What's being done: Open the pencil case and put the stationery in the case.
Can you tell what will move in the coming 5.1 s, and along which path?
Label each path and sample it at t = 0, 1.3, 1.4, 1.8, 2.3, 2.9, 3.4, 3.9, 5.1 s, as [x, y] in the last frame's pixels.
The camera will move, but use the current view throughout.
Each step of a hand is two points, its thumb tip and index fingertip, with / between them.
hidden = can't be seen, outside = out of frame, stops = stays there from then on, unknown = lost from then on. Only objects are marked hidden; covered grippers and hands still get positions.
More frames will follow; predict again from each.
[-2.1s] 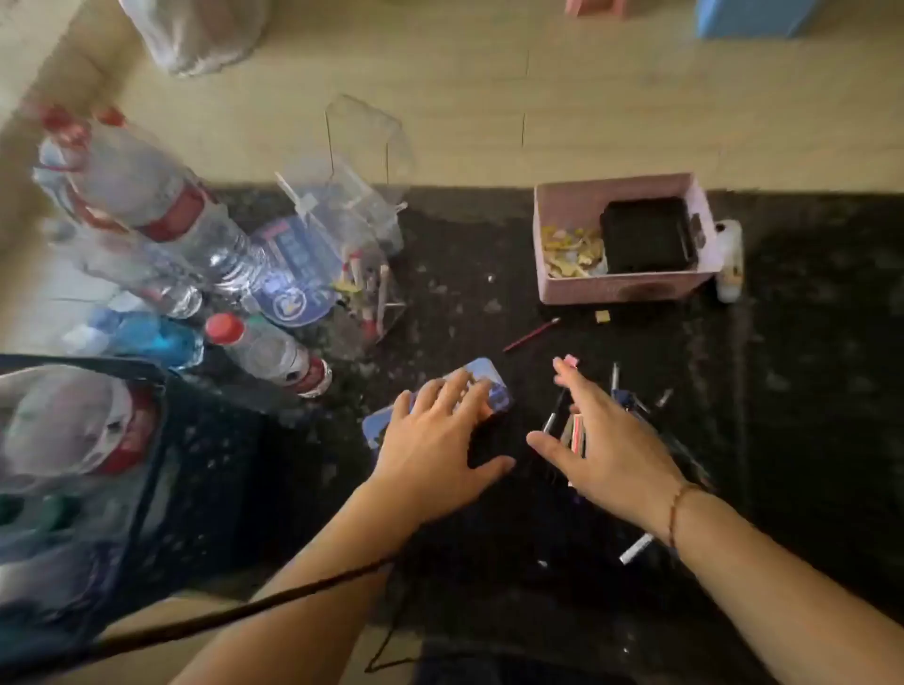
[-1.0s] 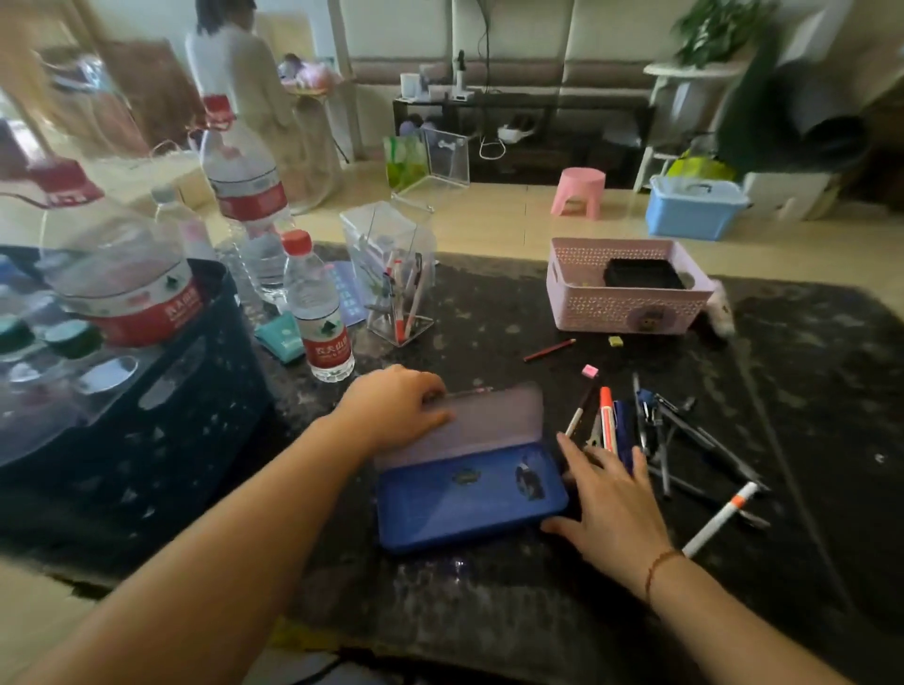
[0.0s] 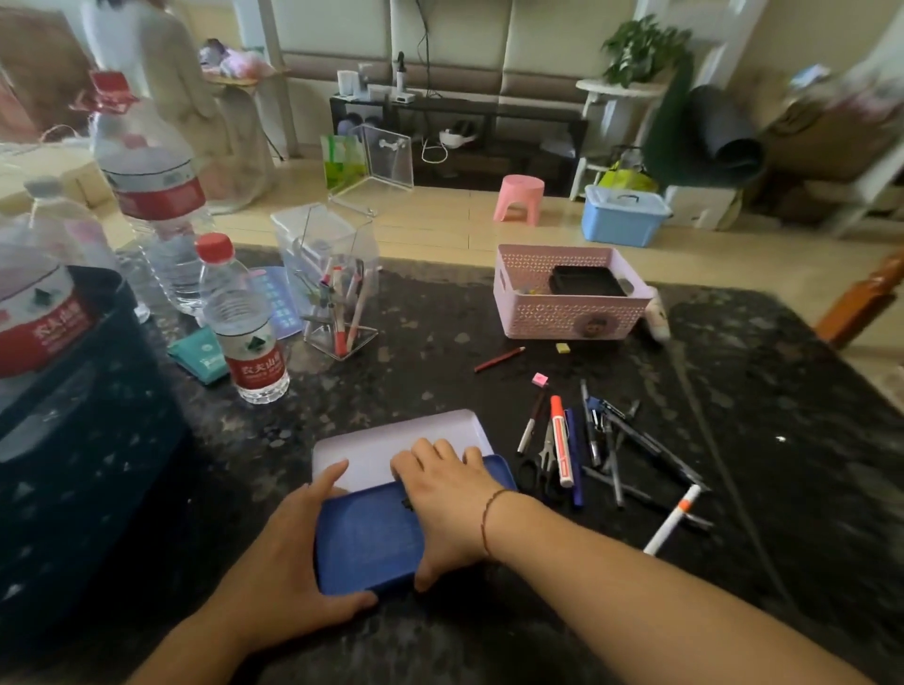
blue tin pencil case: [407, 480] [418, 499] [416, 498] [414, 499] [409, 501] [397, 490] [404, 498] [411, 500] [408, 490]
blue inner tray: [403, 525] [773, 495] stops
dark blue fountain pen: [573, 456] [573, 456] [573, 456] [572, 469] [440, 480] [376, 497] [396, 493] [405, 492] [405, 492]
black-handled scissors: [544, 463] [544, 463] [544, 463] [544, 463] [544, 463] [544, 463] [544, 463] [543, 478] [364, 545]
left hand: [374, 612]/[341, 458] [377, 591]/[357, 464] [378, 591]/[359, 464] [378, 590]/[357, 462] [378, 593]/[355, 463] [377, 591]/[361, 473] [381, 587]/[376, 510] [380, 588]/[363, 469] [376, 588]/[347, 452]
right hand: [417, 587]/[404, 481] [588, 457]/[573, 435] [562, 446]/[546, 428] [584, 437]/[548, 437] [488, 475]/[486, 462] [402, 508]/[404, 501] [463, 489]/[450, 484] [552, 467]/[531, 452] [392, 530]/[381, 532]

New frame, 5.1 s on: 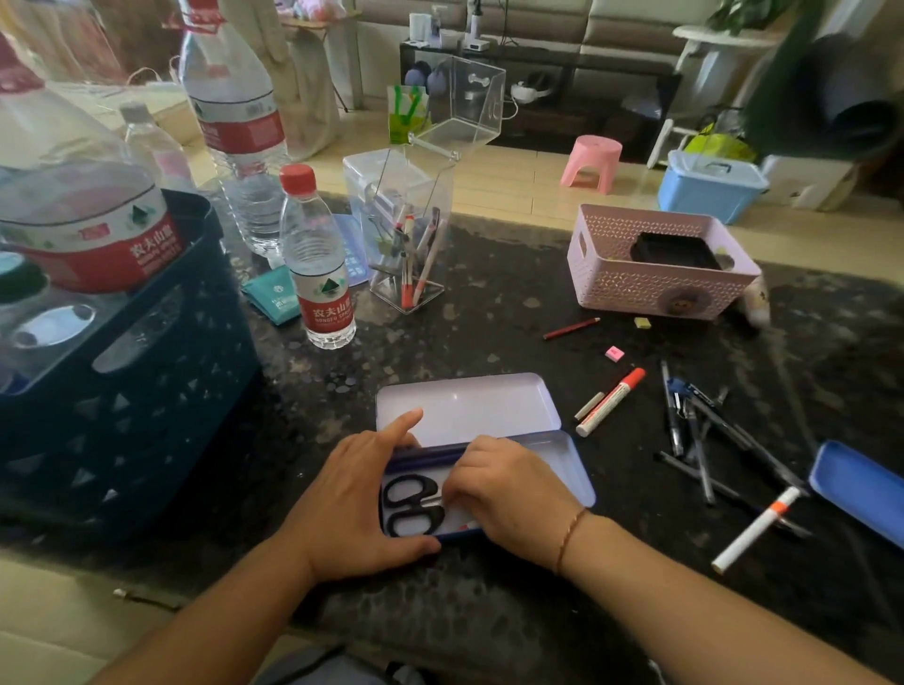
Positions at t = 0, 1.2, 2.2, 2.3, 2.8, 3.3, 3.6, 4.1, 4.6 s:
thin white marker with orange cap: [503, 508] [503, 508] [470, 506] [470, 509] [495, 507] stops
thick white marker with orange cap: [610, 401] [521, 505] [462, 527] [462, 526] [484, 523] stops
black-handled scissors: [431, 501] [449, 494] stops
blue binder clip: [678, 387] [678, 387] [678, 387] [678, 387] [681, 387] [666, 369] [544, 452] [553, 459] [559, 458]
brown pen with silver cap: [595, 403] [595, 403] [595, 403] [595, 403] [595, 403] [595, 403] [595, 403] [595, 403] [624, 425]
left hand: [438, 545]/[416, 406] [448, 564]/[464, 450] [447, 548]/[459, 471] [447, 550]/[458, 485] [446, 549]/[457, 479] [444, 546]/[458, 474] [442, 547]/[453, 480] [444, 548]/[455, 480] [443, 548]/[452, 495]
right hand: [454, 489]/[443, 490] [552, 501]/[539, 492] [485, 546]/[484, 495] [482, 552]/[483, 497] [697, 402]/[688, 386] [648, 370]/[657, 356] [529, 441]/[545, 433] [535, 446]/[556, 439] [632, 387]/[625, 384]

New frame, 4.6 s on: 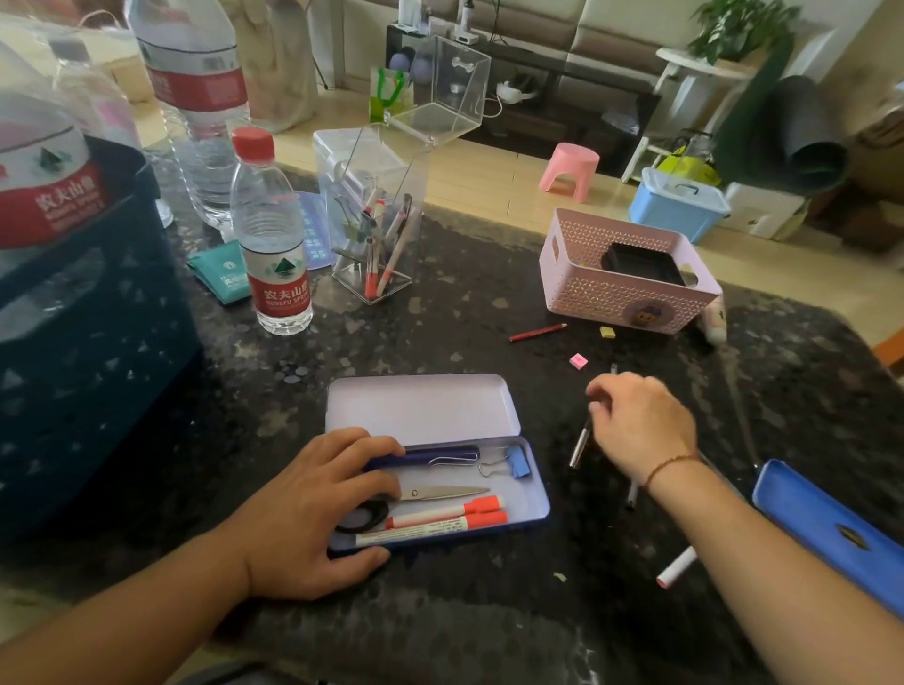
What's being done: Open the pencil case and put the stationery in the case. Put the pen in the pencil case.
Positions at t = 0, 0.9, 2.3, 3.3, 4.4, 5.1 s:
blue inner tray: [840, 530] [840, 530] [840, 530] [877, 512] [465, 505] [451, 504]
brown pen with silver cap: [585, 435] [494, 439] [462, 484] [462, 484] hidden hidden
left hand: [388, 556]/[402, 500] [390, 557]/[408, 473] [390, 551]/[412, 475] [388, 555]/[416, 462] [419, 555]/[410, 443] [413, 555]/[402, 449]
right hand: [594, 396]/[588, 392] [481, 451]/[507, 382] [532, 469]/[530, 461] [847, 546]/outside [427, 547]/[425, 440] [420, 545]/[418, 441]

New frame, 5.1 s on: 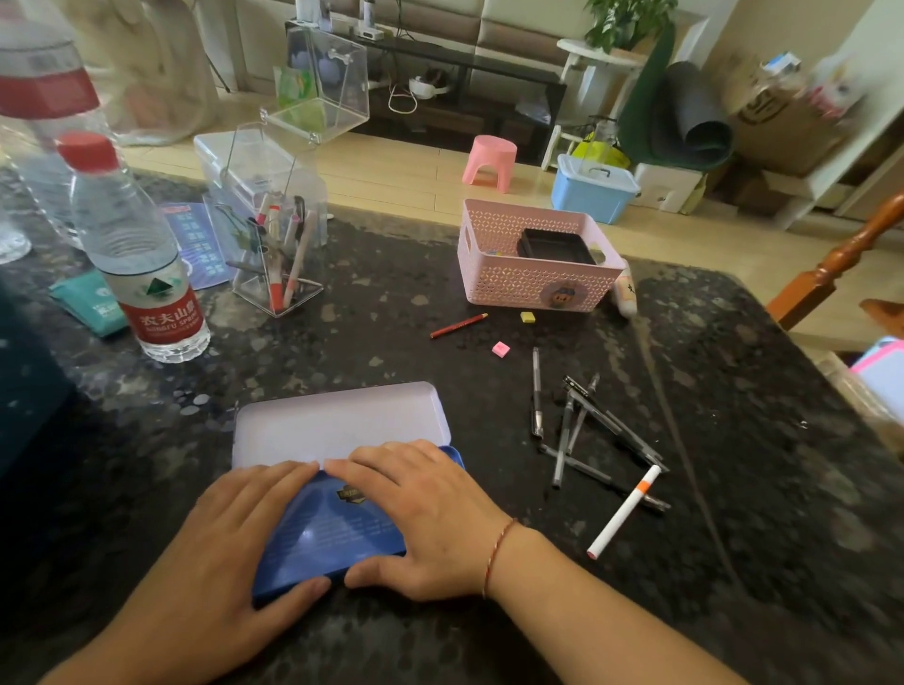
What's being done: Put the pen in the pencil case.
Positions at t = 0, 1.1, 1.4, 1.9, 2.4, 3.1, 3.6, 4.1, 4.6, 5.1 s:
blue tin pencil case: [346, 455] [372, 455] [427, 460] [439, 471] [437, 468] [408, 466] stops
blue inner tray: [346, 523] [365, 521] [425, 528] [456, 534] [460, 520] [430, 514] [412, 528] stops
white pen with orange band: [624, 511] [624, 511] [624, 511] [645, 529] [603, 498] [594, 522] stops
black gel pen: [564, 442] [564, 442] [564, 442] [564, 442] [564, 442] [558, 445] [397, 454] [392, 491] [400, 475] [390, 477]
black gel pen: [617, 421] [617, 421] [617, 421] [617, 421] [617, 421] [617, 421] [617, 421] [617, 421] [611, 411] [601, 390]
left hand: [332, 579]/[316, 468] [360, 573]/[346, 459] [422, 571]/[403, 462] [432, 579]/[408, 453] [481, 554]/[445, 463] [461, 558]/[420, 487] [408, 462]/[409, 449] [369, 527]/[356, 506] [375, 506]/[369, 480] [347, 466]/[354, 471]
right hand: [340, 567]/[330, 456] [355, 565]/[355, 455] [419, 567]/[420, 459] [652, 546]/[619, 498] [602, 513]/[591, 498] [562, 457]/[543, 435] [431, 461]/[416, 444] [451, 498]/[456, 485] [608, 428]/[614, 416] [612, 407]/[619, 399]

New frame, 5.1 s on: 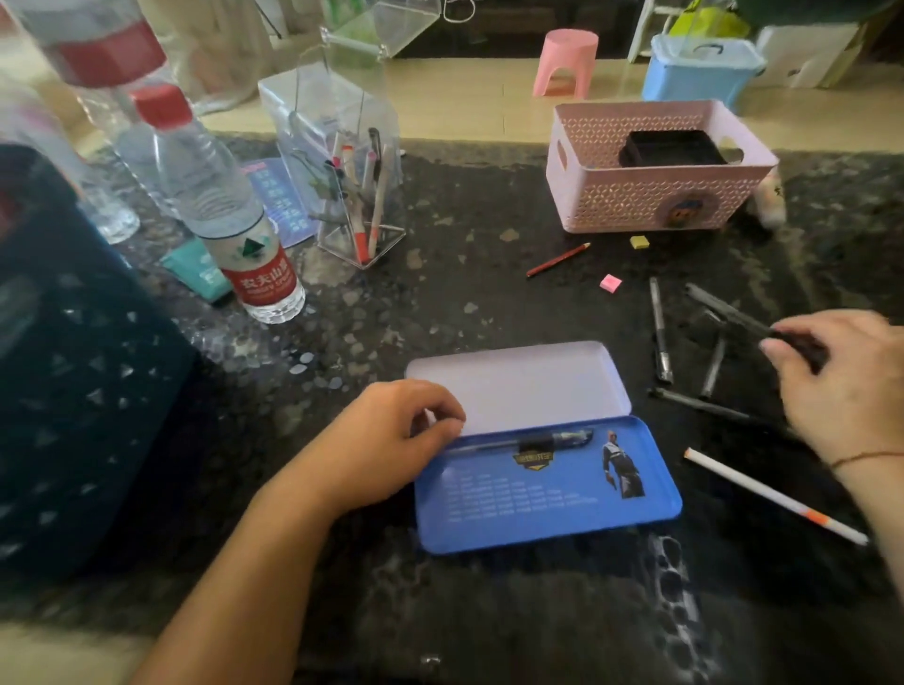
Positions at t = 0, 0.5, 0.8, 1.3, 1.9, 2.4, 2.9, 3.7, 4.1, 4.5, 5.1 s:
black gel pen: [756, 325] [521, 454] [682, 369] [494, 470] [526, 457] [509, 456] stops
black gel pen: [761, 363] [761, 363] [761, 363] [761, 363] [761, 363] [716, 321] [522, 458] [536, 464] [524, 465] stops
black gel pen: [718, 356] [718, 356] [718, 356] [718, 356] [718, 356] [718, 356] [718, 356] [729, 341] [660, 326] [514, 488] [514, 491]
black gel pen: [723, 411] [723, 411] [723, 411] [723, 411] [723, 411] [723, 411] [723, 411] [723, 411] [723, 411] [723, 411] [706, 373]
left hand: [457, 423]/[465, 428] [458, 464]/[462, 440] [462, 444]/[471, 423] [454, 429]/[456, 438] [481, 466]/[458, 436] [501, 403]/[489, 374] [505, 482]/[492, 468] [509, 465]/[491, 466] [462, 383]/[464, 378] [501, 447]/[500, 427] [494, 432]/[497, 419]
right hand: [769, 345]/[777, 335] [567, 456]/[557, 452] [714, 330]/[725, 285] [511, 478]/[490, 459] [753, 355]/[775, 335] [674, 331]/[717, 287] [584, 449]/[594, 445] [703, 355]/[711, 353] [677, 362]/[668, 335] [544, 494]/[536, 491] [714, 386]/[713, 386]

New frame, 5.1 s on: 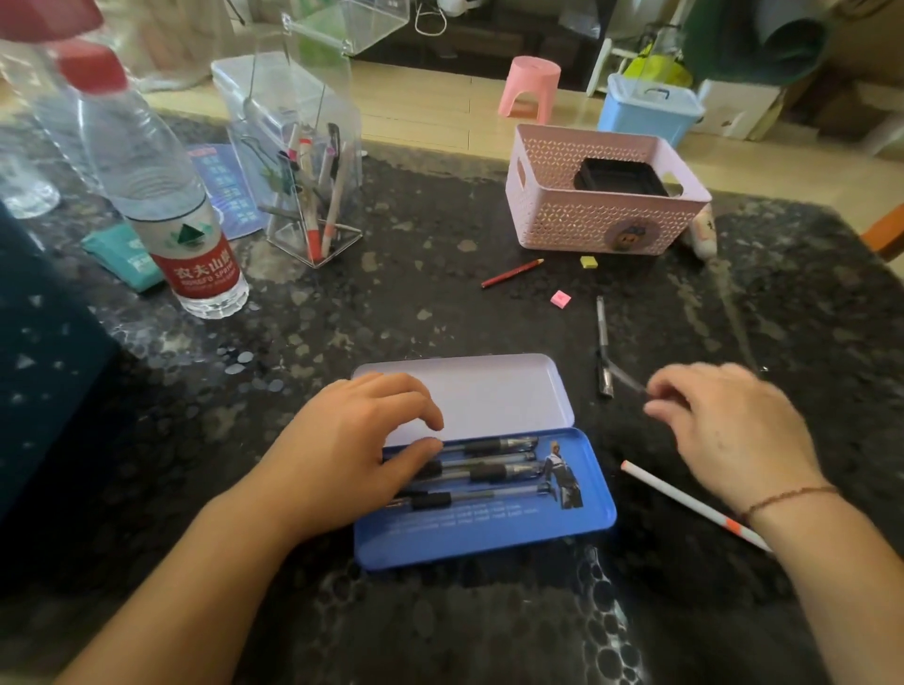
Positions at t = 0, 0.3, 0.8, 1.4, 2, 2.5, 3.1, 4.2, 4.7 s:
black gel pen: [643, 388] [439, 522] [469, 507] stops
black gel pen: [602, 346] [602, 346] [602, 346] [616, 322] [574, 422] [530, 530] [480, 535] [470, 526] [473, 524]
left hand: [440, 440]/[444, 428] [407, 408]/[407, 399] [458, 477]/[459, 413] [460, 513]/[471, 398] [426, 440]/[438, 381] [425, 446]/[439, 388] [435, 547]/[464, 402] [430, 510]/[452, 396] [431, 532]/[454, 401]
right hand: [649, 401]/[649, 402] [469, 521]/[469, 517] [561, 376]/[573, 385] [687, 345]/[687, 350] [466, 517]/[498, 564] [343, 543]/[380, 535] [561, 517]/[554, 501] [558, 535]/[561, 526] [533, 463]/[543, 443]

